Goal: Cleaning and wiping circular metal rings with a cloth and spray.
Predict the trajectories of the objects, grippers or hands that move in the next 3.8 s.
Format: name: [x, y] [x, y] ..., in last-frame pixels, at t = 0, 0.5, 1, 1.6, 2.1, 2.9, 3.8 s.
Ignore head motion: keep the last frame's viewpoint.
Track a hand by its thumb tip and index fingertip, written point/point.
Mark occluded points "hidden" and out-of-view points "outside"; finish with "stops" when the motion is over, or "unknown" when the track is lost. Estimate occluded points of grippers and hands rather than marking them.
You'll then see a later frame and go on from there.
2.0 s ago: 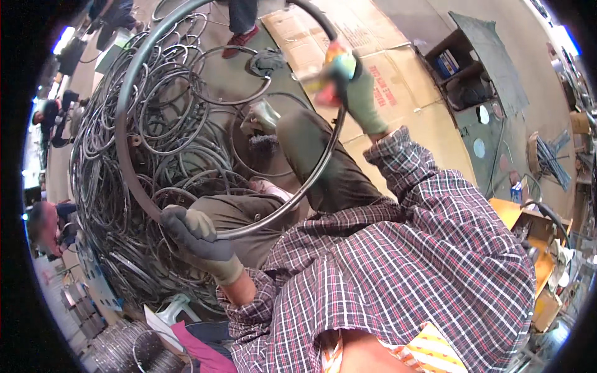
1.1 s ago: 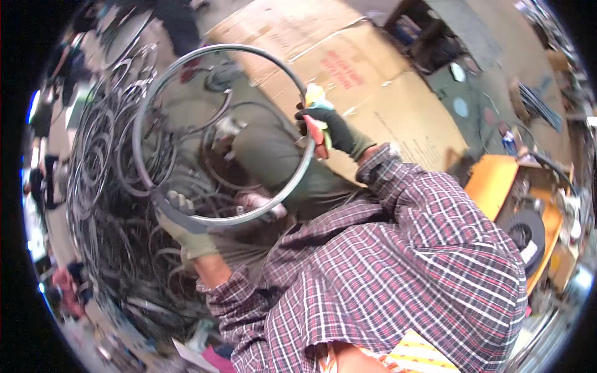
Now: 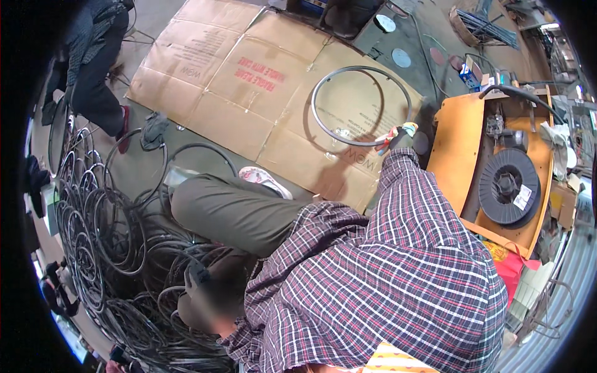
metal ring: [361, 106] [349, 110] [354, 108] [363, 104] [356, 111] [371, 120] [357, 115]
multicolored cloth: [396, 136] [383, 140] [390, 134] [401, 125] [335, 130] [346, 155] [340, 158]
left hand: [191, 270]/[193, 261] [189, 282]/[190, 275] [200, 275]/[199, 269] [207, 271]/[204, 265] [211, 274]/[207, 269] [216, 272]/[212, 265] [214, 276]/[213, 272]
right hand: [393, 129]/[391, 130] [376, 141]/[377, 141] unknown

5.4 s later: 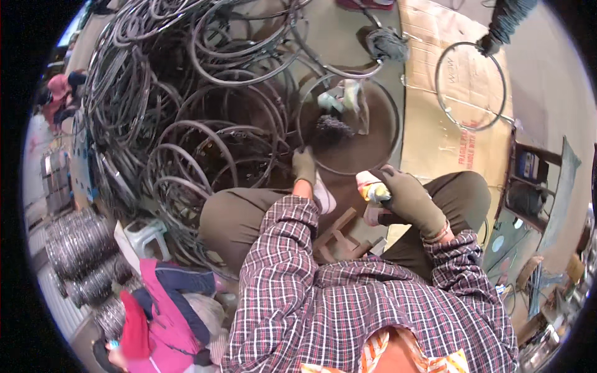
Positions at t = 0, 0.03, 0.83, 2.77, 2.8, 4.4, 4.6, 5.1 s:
multicolored cloth: [372, 188] [371, 189] [369, 200] [405, 134] [432, 128] hidden [553, 144] [557, 132]
metal ring: [348, 124] [349, 124] [347, 129] [359, 160] [360, 165] [436, 167] [425, 151] [443, 165]
left hand: [308, 143]/[304, 144] [308, 143]/[303, 144] [307, 143]/[291, 146] [299, 165]/[309, 160] [298, 167]/[310, 166] [361, 231]/[358, 171] [334, 223]/[331, 178] [314, 206]/[335, 193]
right hand: [382, 205]/[378, 181] [381, 206]/[376, 180] [378, 211]/[372, 183] [421, 140]/[414, 126] [436, 136]/[440, 119] unknown

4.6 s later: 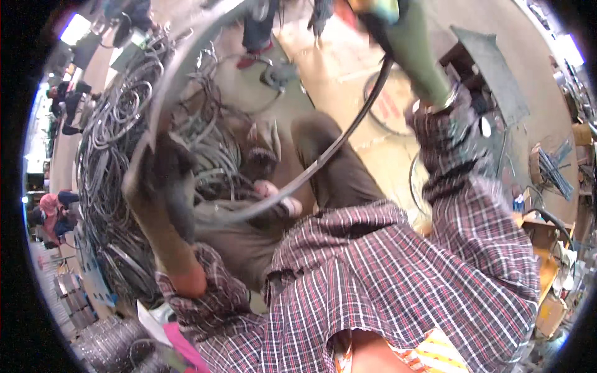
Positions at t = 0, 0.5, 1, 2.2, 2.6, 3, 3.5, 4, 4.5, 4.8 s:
multicolored cloth: [366, 9] outside [358, 2] [394, 55] [403, 55] [396, 35] outside outside outside outside
metal ring: [271, 103] [279, 98] [284, 89] [298, 99] [294, 100] [272, 108] [268, 76] [288, 83] [299, 82] [316, 78]
left hand: [169, 139]/[177, 129] [163, 137]/[182, 135] [165, 136]/[178, 141] [163, 123]/[187, 132] [194, 129]/[198, 128] [144, 150]/[168, 153] [118, 191]/[112, 167] [133, 90]/[132, 73] [151, 53]/[149, 36] [162, 47]/[152, 36]
right hand: [357, 14]/outside [344, 11]/outside [346, 14]/outside [371, 28]/[368, 7] [397, 49]/[392, 41] [343, 9]/outside [366, 8]/outside [323, 18]/outside [326, 21]/[329, 5] [330, 23]/[344, 1]

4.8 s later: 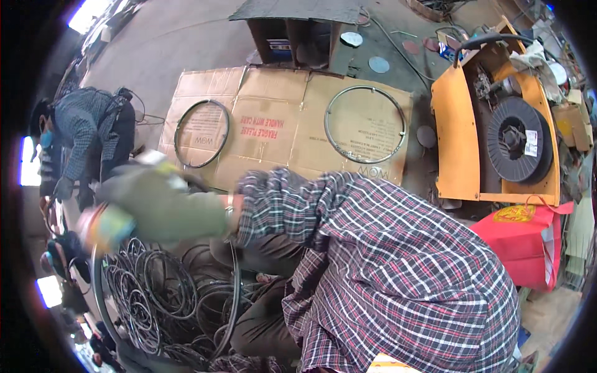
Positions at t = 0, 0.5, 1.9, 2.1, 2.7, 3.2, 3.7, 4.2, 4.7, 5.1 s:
multicolored cloth: [107, 227] [110, 256] [83, 262] [121, 238] [198, 208] [208, 217] [93, 234] [134, 193] [167, 165] [184, 172]
metal ring: [166, 275] [167, 313] [154, 334] [165, 319] [172, 302] [172, 306] [151, 297] [158, 303] [166, 286] [174, 284]
left hand: [127, 358]/[118, 351] [140, 358]/[134, 357] [149, 356]/[153, 359] [153, 362]/[158, 363] [148, 359]/[153, 360] [151, 367]/[154, 368] [158, 359]/[135, 366] [140, 342]/[139, 346] [146, 340]/[142, 345] [152, 344]/[146, 349]
right hand: [129, 242]/[114, 220] [121, 249]/[103, 232] [99, 270]/[73, 255] [140, 247]/[112, 232] [186, 212]/[176, 200] [193, 216]/[187, 205] [100, 248]/[82, 231] [136, 204]/[125, 196] [151, 179]/[142, 161] [167, 161]/[159, 150]

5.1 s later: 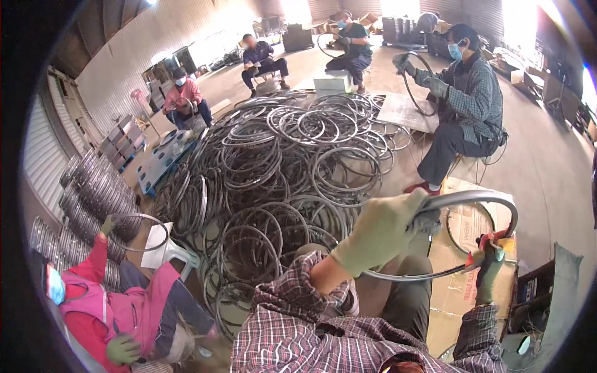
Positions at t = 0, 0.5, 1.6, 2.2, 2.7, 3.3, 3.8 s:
multicolored cloth: [491, 249] [488, 255] [515, 212] [506, 239] [484, 242] [488, 247] [439, 263]
metal ring: [434, 236] [434, 236] [438, 239] [440, 241] [435, 219] [391, 222] [381, 235]
left hand: [432, 217]/[425, 203] [422, 210]/[416, 199] [439, 217]/[446, 195] [434, 218]/[435, 202] [403, 184]/[400, 175] [336, 176]/[338, 180] [317, 188]/[320, 191]
right hand: [503, 238]/[507, 227] [495, 239]/[499, 233] [507, 216]/[519, 195] [505, 234]/[509, 224] [485, 233]/[486, 226] [486, 247]/[486, 238] [434, 264]/[433, 257]

